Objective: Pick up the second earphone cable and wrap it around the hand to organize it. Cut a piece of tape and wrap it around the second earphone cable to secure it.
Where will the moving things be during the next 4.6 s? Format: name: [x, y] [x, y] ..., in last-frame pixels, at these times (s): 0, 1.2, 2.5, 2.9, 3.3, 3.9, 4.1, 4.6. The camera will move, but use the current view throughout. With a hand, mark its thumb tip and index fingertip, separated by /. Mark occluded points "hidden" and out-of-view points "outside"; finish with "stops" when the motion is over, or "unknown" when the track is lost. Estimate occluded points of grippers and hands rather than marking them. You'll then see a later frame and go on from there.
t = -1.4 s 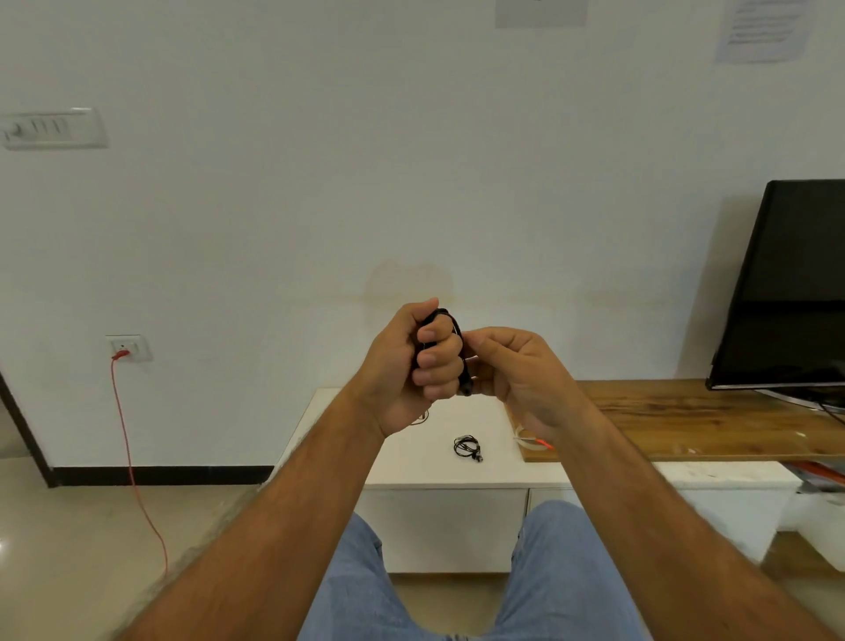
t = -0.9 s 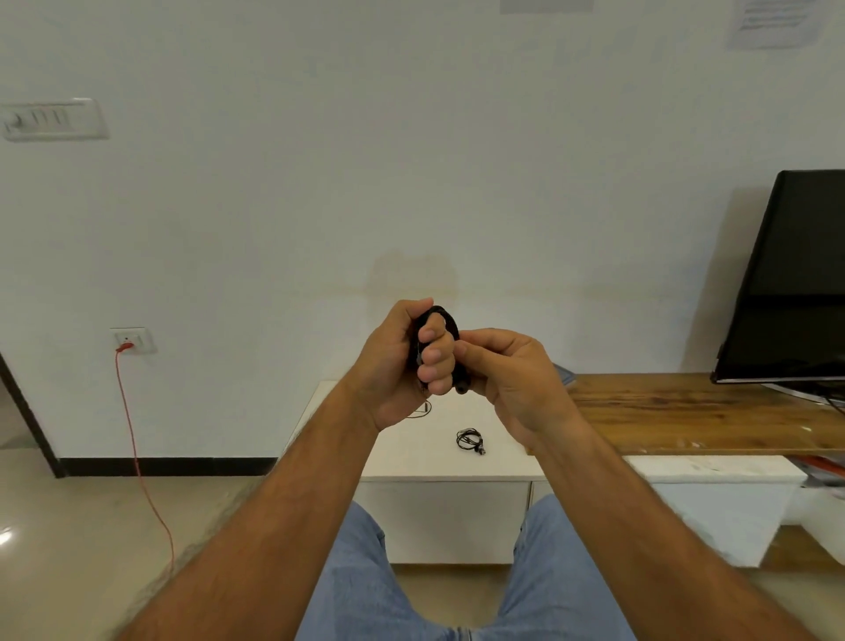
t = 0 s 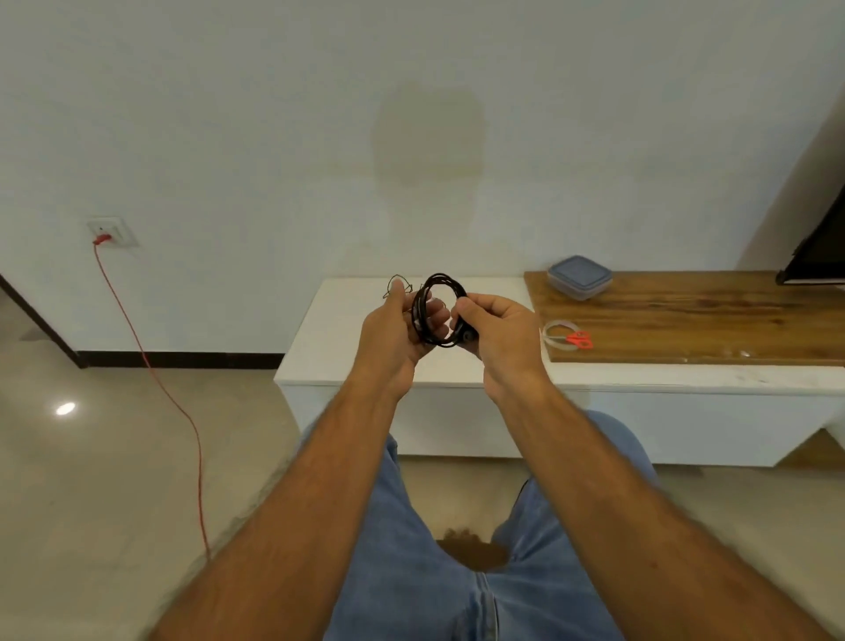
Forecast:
coiled black earphones: [440, 311] [407, 343] [413, 351] [414, 350] [415, 349] [425, 345] stops
left hand: [401, 284]/[434, 298] [397, 344]/[407, 337] [401, 343]/[402, 348] [401, 341]/[402, 351] [399, 335]/[398, 353] [406, 323]/[408, 331] [430, 325]/[431, 330] [528, 336]/[522, 330]
right hand: [458, 305]/[453, 304] [418, 338]/[413, 336] [426, 342]/[421, 348] [432, 340]/[436, 343] [442, 340]/[444, 345] [461, 330]/[458, 338] [493, 322]/[487, 323] [583, 331]/[575, 329]

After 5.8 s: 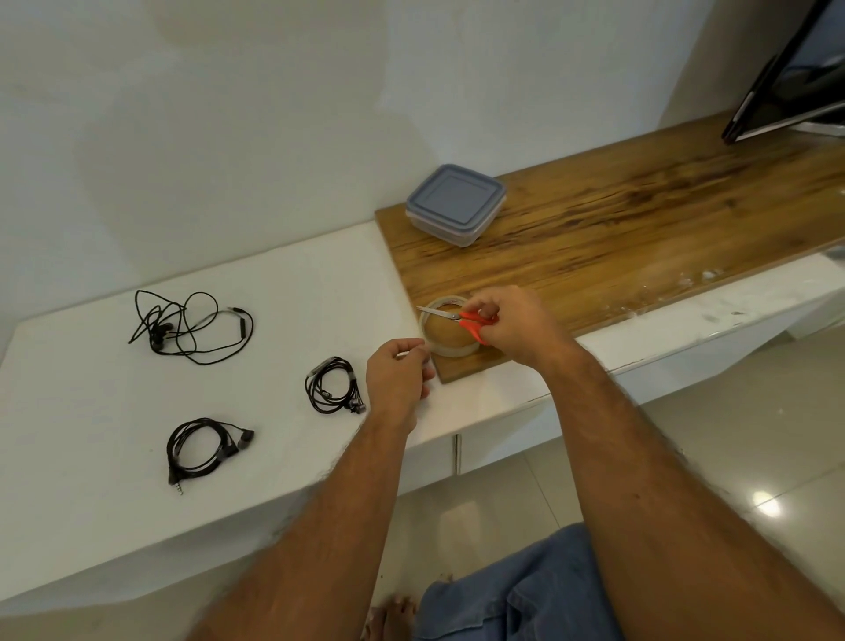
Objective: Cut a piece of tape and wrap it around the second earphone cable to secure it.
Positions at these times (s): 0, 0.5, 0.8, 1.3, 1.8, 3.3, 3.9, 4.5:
orange-handled scissors: [465, 320] [454, 339] [459, 326] [452, 322] [470, 366] [450, 370] [456, 345] [457, 334]
small piece of clear tape: hidden [414, 343] [411, 348] [401, 368] [399, 372] [402, 365] [403, 340] [398, 342]
left hand: [421, 353]/[424, 346] [410, 349]/[414, 344] [404, 349]/[409, 345] [390, 367]/[397, 366] [395, 364]/[395, 365] [394, 352]/[395, 351] [396, 338]/[399, 338] [388, 343]/[392, 341]
right hand: [465, 327]/[457, 312] [459, 346]/[452, 323] [465, 333]/[460, 318] [451, 329]/[457, 320] [463, 375]/[461, 382] [438, 382]/[442, 386] [452, 364]/[464, 361] [454, 346]/[463, 339]

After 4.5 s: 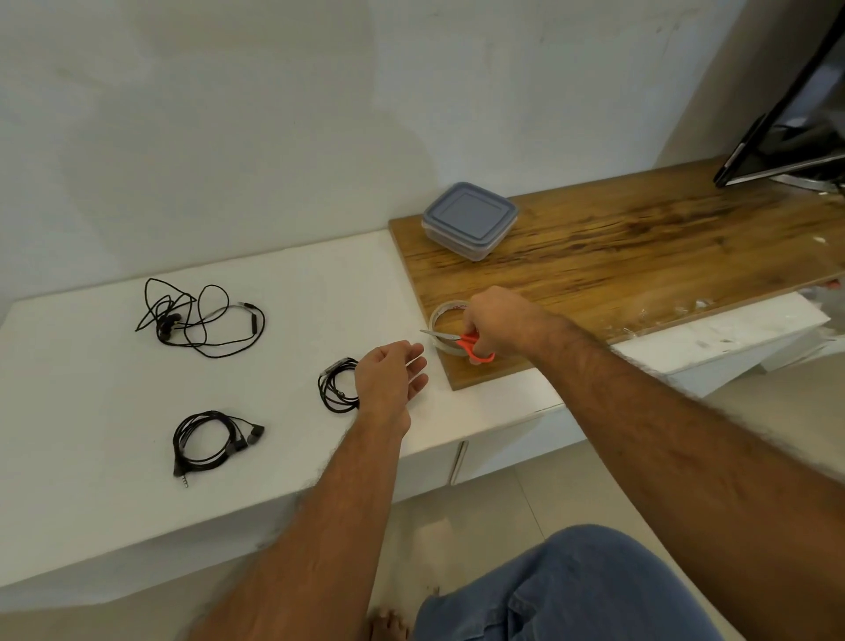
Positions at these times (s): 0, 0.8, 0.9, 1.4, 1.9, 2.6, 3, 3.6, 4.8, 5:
coiled black earphones: [209, 441] [209, 441] [209, 441] [209, 441] [209, 441] [209, 441] [209, 441] [208, 451] [110, 455] outside
small piece of clear tape: [415, 346] [405, 351] [402, 351] [353, 369] [203, 431] [198, 419] [214, 405] [233, 413] [186, 362] [122, 348]
left hand: [405, 347]/[409, 345] [393, 349]/[397, 346] [387, 350]/[393, 346] [336, 366]/[344, 363] [183, 432]/[190, 424] [168, 464]/[169, 454] [199, 409]/[208, 382] [209, 415]/[214, 413] [156, 377]/[164, 387] [92, 356]/[111, 370]
right hand: [467, 354]/[475, 347] [471, 345]/[474, 341] [472, 347]/[468, 337] [373, 344]/[378, 358] [240, 409]/[243, 414] [204, 411]/[210, 417] [223, 401]/[226, 405] [240, 408]/[243, 412] [213, 375]/[227, 396] [152, 327]/[201, 382]

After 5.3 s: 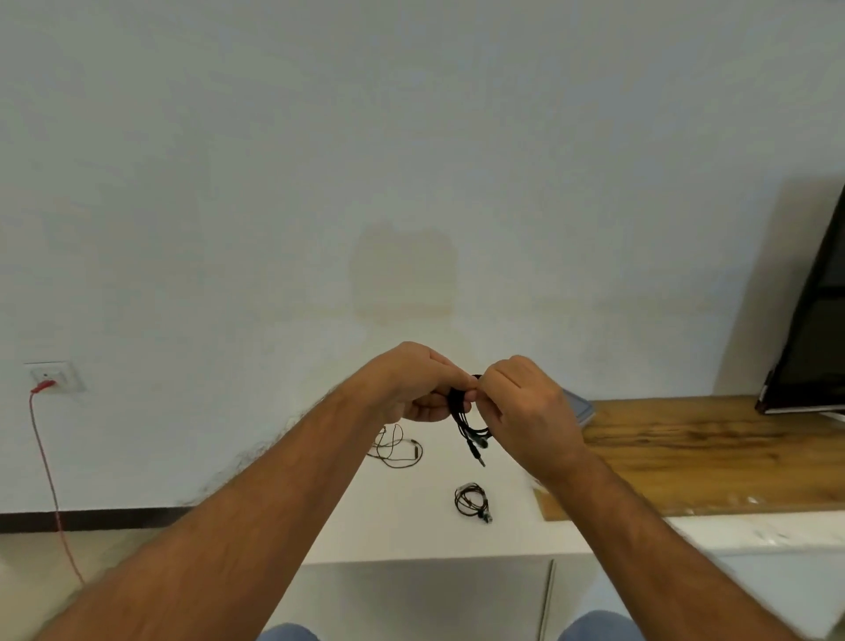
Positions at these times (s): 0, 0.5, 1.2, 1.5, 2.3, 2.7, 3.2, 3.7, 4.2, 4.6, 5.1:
coiled black earphones: [470, 416] [474, 400] [463, 452] [471, 468] [486, 428] [503, 426] [520, 426] [488, 424] [492, 441] [491, 431] [484, 432]
small piece of clear tape: [477, 383] [475, 349] [460, 387] [476, 398] [495, 362] [510, 351] [529, 357] [487, 348] [485, 376] hidden hidden
left hand: [473, 384]/[474, 393] [477, 355]/[477, 365] [438, 394]/[454, 396] [447, 407]/[469, 411] [479, 347]/[488, 339] [515, 351]/[511, 349] [547, 349]/[532, 338] [511, 340]/[483, 351] [472, 370]/[474, 388] [480, 383]/[481, 402] [479, 383]/[483, 394]
right hand: [485, 374]/[493, 395] [483, 337]/[500, 362] [470, 383]/[466, 391] [488, 382]/[478, 390] [502, 359]/[503, 358] [514, 358]/[517, 372] [526, 375]/[536, 372] [503, 347]/[487, 361] [490, 379]/[497, 387] [482, 360]/[461, 359] [468, 371]/[454, 361]

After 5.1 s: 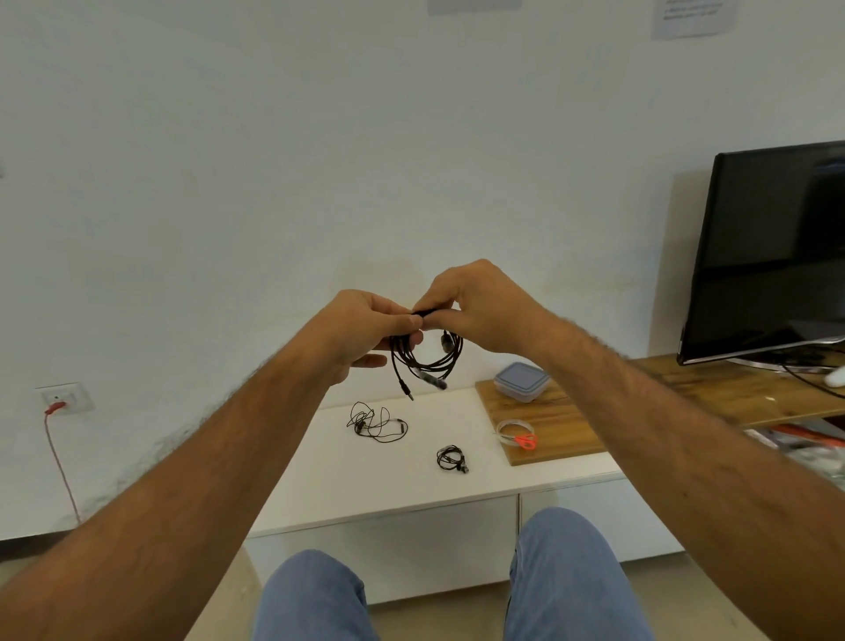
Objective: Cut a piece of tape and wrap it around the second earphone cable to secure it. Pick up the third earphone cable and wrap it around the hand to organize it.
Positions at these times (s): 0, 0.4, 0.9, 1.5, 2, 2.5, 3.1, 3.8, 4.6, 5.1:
coiled black earphones: [426, 348] [422, 360] [418, 399] [398, 442] [398, 462] [398, 467] [395, 472] stops
left hand: [423, 322]/[425, 328] [418, 325]/[415, 345] [412, 373]/[411, 381] [395, 425]/[397, 431] [395, 447]/[395, 453] [385, 449]/[390, 453] [381, 469]/[377, 466] [381, 467]/[380, 466] [362, 419]/[351, 408] [371, 436]/[369, 428]
right hand: [417, 318]/[409, 314] [414, 326]/[415, 327] [419, 382]/[408, 356] [399, 425]/[399, 422] [398, 446]/[396, 444] [397, 453]/[397, 452] [395, 454]/[394, 456] [415, 449]/[413, 455] [399, 419]/[407, 420] [401, 437]/[399, 435]

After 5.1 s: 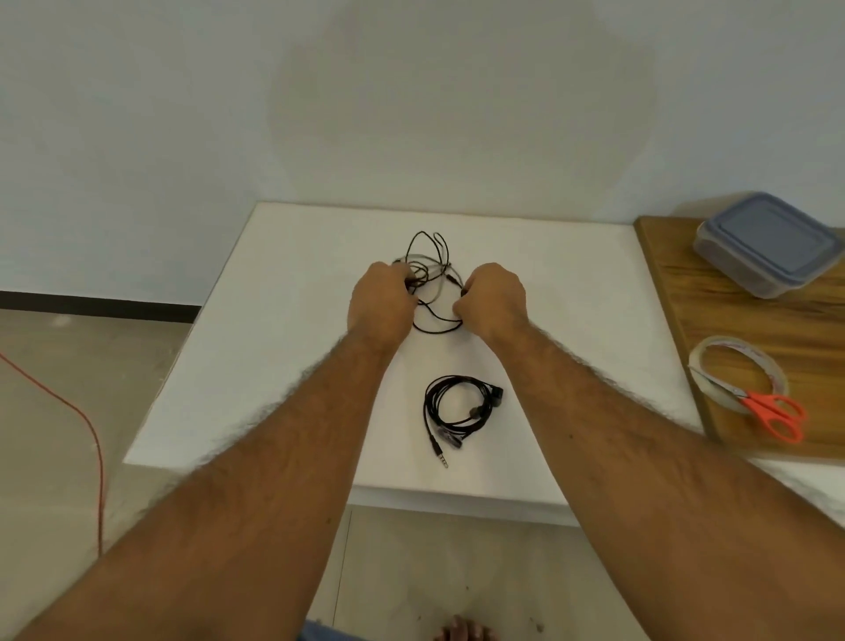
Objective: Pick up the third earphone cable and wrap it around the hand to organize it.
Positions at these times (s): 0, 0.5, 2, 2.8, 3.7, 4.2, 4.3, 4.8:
left hand: [410, 294]/[408, 275] [392, 266]/[395, 264] unknown
right hand: [470, 309]/[468, 306] [480, 295]/[481, 276] unknown

